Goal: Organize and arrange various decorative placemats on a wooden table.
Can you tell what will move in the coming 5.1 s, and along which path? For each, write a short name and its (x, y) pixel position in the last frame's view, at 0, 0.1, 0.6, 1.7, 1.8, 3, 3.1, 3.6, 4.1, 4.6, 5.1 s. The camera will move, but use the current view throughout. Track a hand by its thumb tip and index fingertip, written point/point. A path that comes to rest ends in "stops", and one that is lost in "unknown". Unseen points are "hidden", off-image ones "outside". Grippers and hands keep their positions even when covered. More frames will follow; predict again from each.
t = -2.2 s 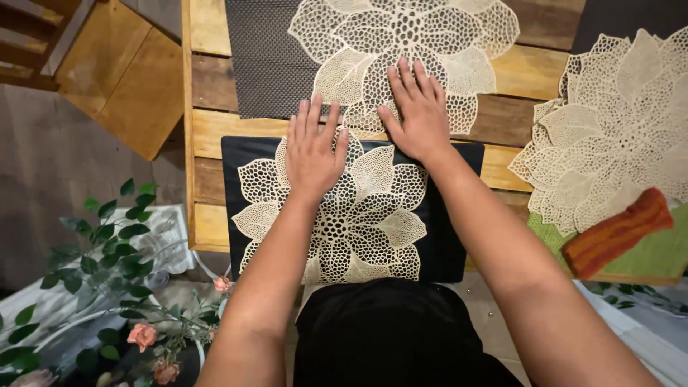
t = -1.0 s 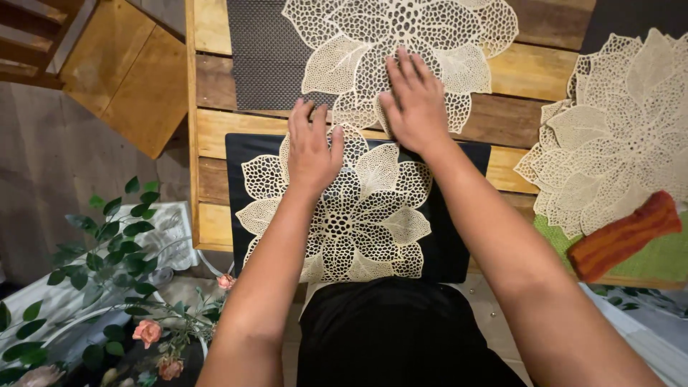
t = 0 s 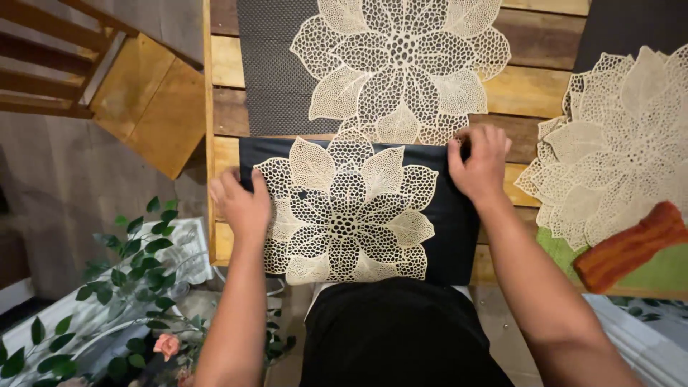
orange striped cloth: (632, 247) (632, 247) (632, 247) (632, 247) (632, 247) (632, 247) (632, 247) (632, 247) (645, 278) (652, 274) (652, 274)
cream lace flower placemat: (343, 225) (343, 218) (343, 218) (343, 218) (343, 218) (349, 195) (339, 196) (329, 191) stops
cream lace flower placemat with a tear: (632, 159) (632, 159) (632, 159) (632, 159) (632, 159) (632, 159) (632, 159) (632, 159) (639, 168) (619, 167) (592, 179)
left hand: (258, 169)/(237, 166) (266, 138)/(241, 115) (279, 84)/(270, 53) (262, 147)/(232, 134) (268, 158)/(236, 144) (406, 208)/(368, 186) (405, 204)/(364, 185) (509, 210)/(481, 190) (602, 209)/(569, 167) (587, 183)/(571, 167) (568, 205)/(562, 195)
right hand: (451, 140)/(459, 135) (429, 118)/(436, 99) (381, 101)/(399, 56) (444, 182)/(456, 152) (445, 188)/(460, 157) (548, 229)/(566, 201) (584, 232)/(604, 203) (641, 239)/(661, 215) (677, 255)/(675, 245) (680, 210)/outside (660, 218)/(672, 206)

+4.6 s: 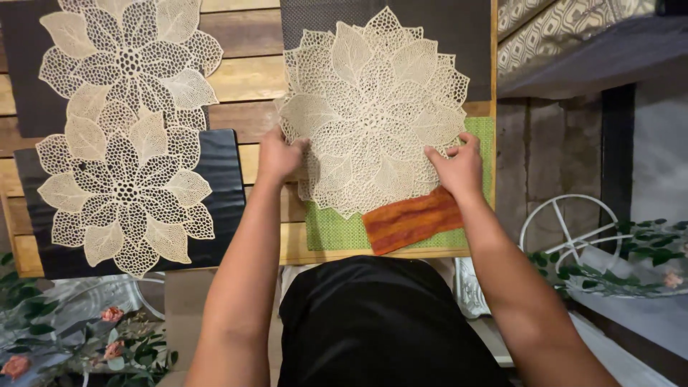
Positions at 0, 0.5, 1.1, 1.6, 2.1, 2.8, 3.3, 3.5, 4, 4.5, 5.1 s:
cream lace flower placemat with a tear: (371, 120) (330, 136) (228, 147) (24, 168) (113, 155) (249, 110) (382, 44) (381, 45) (384, 45) stops
left hand: (306, 140)/(296, 128) (265, 164)/(265, 155) (185, 166)/(188, 170) outside (64, 210)/(58, 220) (132, 157)/(127, 151) (337, 179)/(329, 138) (345, 188)/(335, 136) (346, 185)/(331, 133) (343, 184)/(333, 132) (248, 173)/(219, 143)
right hand: (428, 151)/(463, 136) (413, 163)/(425, 149) (345, 159)/(354, 150) (192, 159)/(201, 146) (173, 164)/(192, 128) (298, 116)/(311, 77) (420, 97)/(439, 80) (421, 98)/(439, 83) (421, 100)/(438, 86) (399, 141)/(417, 111) (272, 161)/(275, 153)

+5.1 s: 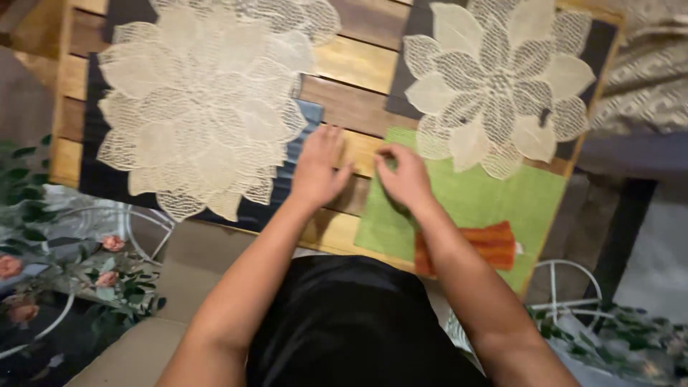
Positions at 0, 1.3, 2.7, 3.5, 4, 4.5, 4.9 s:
orange striped cloth: (475, 247) (475, 247) (475, 247) (569, 291) (528, 264) (567, 267) (559, 254)
cream lace flower placemat: (198, 99) (307, 119) (474, 171) (477, 175) (489, 178) (495, 187) (495, 187)
left hand: (352, 163)/(336, 127) (256, 134)/(236, 97) (458, 224)/(465, 189) (461, 227)/(466, 192) (471, 237)/(479, 200) (426, 212)/(416, 182) (398, 231)/(390, 206)
right hand: (377, 159)/(380, 152) (375, 156)/(393, 165) (545, 222)/(576, 208) (569, 298)/(557, 271) (533, 258)/(530, 247) (571, 255)/(577, 241) (557, 242)/(571, 221)

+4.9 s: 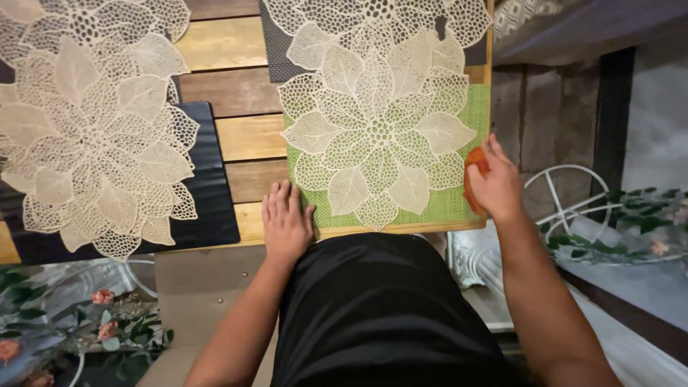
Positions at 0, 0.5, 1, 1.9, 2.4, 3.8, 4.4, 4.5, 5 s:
orange striped cloth: (474, 176) (476, 160) (457, 168) (356, 165) (222, 202) (239, 189) stops
cream lace flower placemat: (90, 137) (90, 137) (90, 137) (90, 137) (90, 137) (96, 136) (187, 62) (211, 46) (233, 41)
left hand: (310, 206)/(292, 185) (311, 201)/(294, 180) (352, 202)/(339, 160) (316, 204)/(289, 161) (148, 194)/(149, 202) (86, 200)/(30, 185) (108, 172)/(69, 155) (125, 166)/(91, 145) (209, 161)/(189, 126)
right hand: (472, 164)/(482, 137) (469, 163)/(481, 134) (451, 178)/(451, 148) (344, 157)/(340, 153) (197, 156)/(193, 124) (127, 137)/(134, 139) (239, 72)/(247, 71) (261, 62)/(269, 51) (294, 46)/(321, 20)

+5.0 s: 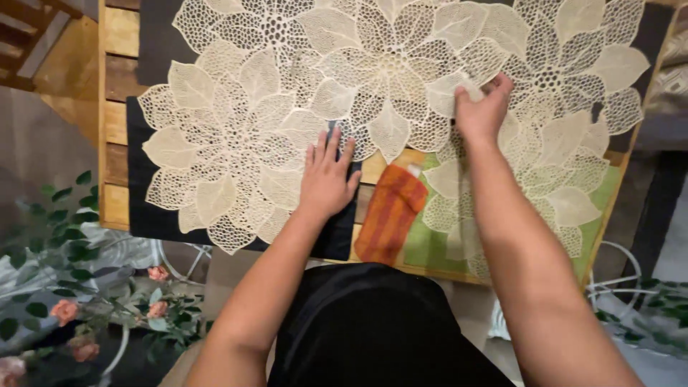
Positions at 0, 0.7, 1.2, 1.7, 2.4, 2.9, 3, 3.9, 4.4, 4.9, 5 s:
orange striped cloth: (390, 214) (363, 213) (280, 210) (281, 212) (298, 213) (376, 259) (403, 263) (439, 247) (446, 249) (443, 262) (446, 282)
cream lace flower placemat: (393, 65) (410, 47) stops
cream lace flower placemat: (237, 140) (237, 140) (237, 140) (237, 136) (165, 91) (364, 245) (406, 218) (382, 164) (389, 162) stops
left hand: (360, 174)/(353, 138) (190, 165)/(144, 151) (194, 159)/(161, 139) (164, 141)/(139, 134) (65, 145)/(57, 127) (302, 227)/(309, 212) (322, 173)/(319, 149) (319, 140)/(314, 132) (319, 136)/(311, 121) (372, 253)/(383, 215) (370, 252)/(382, 214)
right hand: (462, 89)/(499, 74) (368, 190)/(365, 168) (266, 190)/(266, 172) (266, 188)/(263, 169) (299, 184)/(292, 179) (402, 225)/(398, 209) (429, 236)/(420, 226) (457, 201)/(460, 201) (474, 204)/(481, 201) (458, 224)/(454, 224) (450, 238)/(446, 239)

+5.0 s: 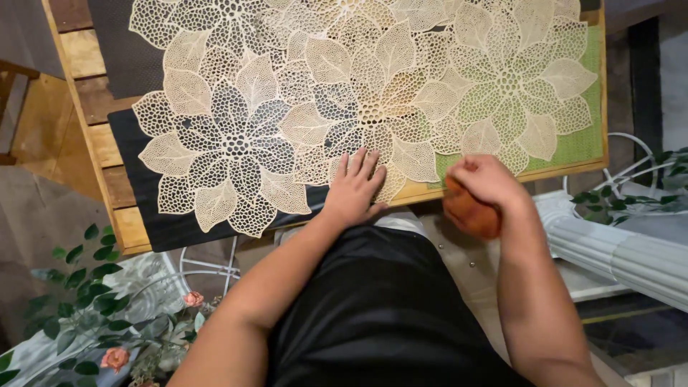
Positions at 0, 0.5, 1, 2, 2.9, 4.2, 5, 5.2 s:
orange striped cloth: (470, 209) (437, 191) (438, 187) (355, 99) (370, 99) (308, 122) (438, 206) (439, 199)
left hand: (386, 208)/(383, 167) (386, 206)/(383, 165) (383, 204)/(382, 163) (372, 190)/(366, 147) (274, 191)/(248, 141) (275, 193)/(252, 139) (429, 185)/(425, 170) (432, 178)/(428, 158)
right hand: (456, 165)/(453, 168) (419, 177)/(444, 142) (419, 177)/(444, 142) (364, 134)/(376, 84) (367, 112)/(381, 89) (323, 135)/(322, 114) (447, 181)/(457, 171) (440, 175)/(452, 164)

